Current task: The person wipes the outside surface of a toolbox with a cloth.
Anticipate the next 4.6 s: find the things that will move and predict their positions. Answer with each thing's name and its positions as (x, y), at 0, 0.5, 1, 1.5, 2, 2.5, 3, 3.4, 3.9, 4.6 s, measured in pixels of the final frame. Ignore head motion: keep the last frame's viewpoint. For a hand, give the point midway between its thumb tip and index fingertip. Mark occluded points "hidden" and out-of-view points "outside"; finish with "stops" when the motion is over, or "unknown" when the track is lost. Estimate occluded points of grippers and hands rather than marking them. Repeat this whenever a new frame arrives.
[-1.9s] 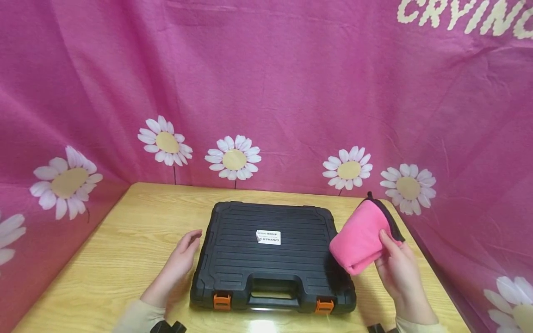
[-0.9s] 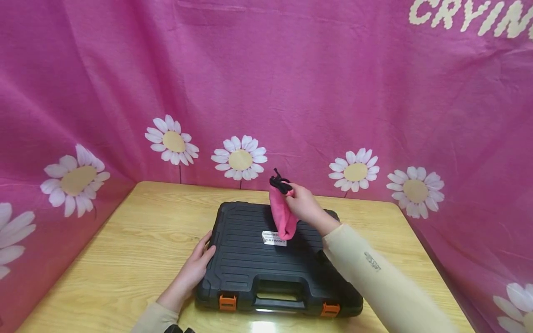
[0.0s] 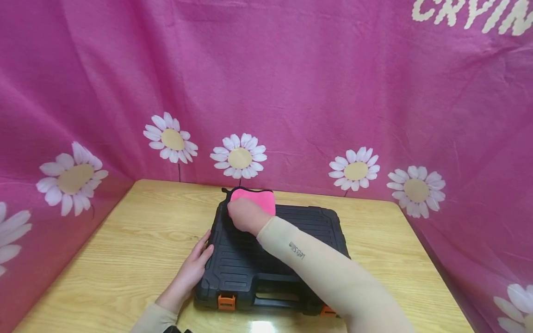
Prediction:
pink cloth with black trim: (252, 204) (250, 226) (249, 254) (249, 264) (250, 250) (257, 227) (267, 209) (269, 205) (269, 207) (269, 240)
right hand: (238, 215) (237, 243) (239, 272) (237, 285) (243, 266) (251, 233) (260, 210) (264, 204) (261, 219) (259, 253)

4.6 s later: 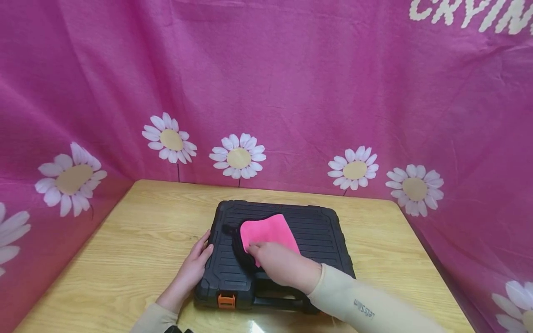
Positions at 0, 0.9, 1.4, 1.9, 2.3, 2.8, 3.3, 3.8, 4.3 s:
pink cloth with black trim: (268, 240) (269, 254) (276, 231) (289, 211) (297, 207) (296, 211) (301, 238) (302, 251) (304, 266)
right hand: (258, 253) (264, 267) (273, 240) (283, 217) (292, 207) (286, 222) (291, 247) unknown

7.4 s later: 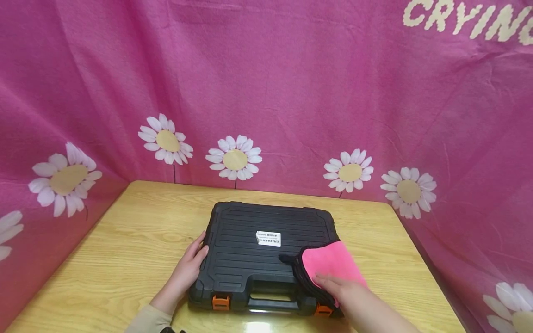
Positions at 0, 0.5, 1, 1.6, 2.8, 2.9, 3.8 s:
pink cloth with black trim: hidden (334, 278) (361, 257) (388, 236) (372, 255) stops

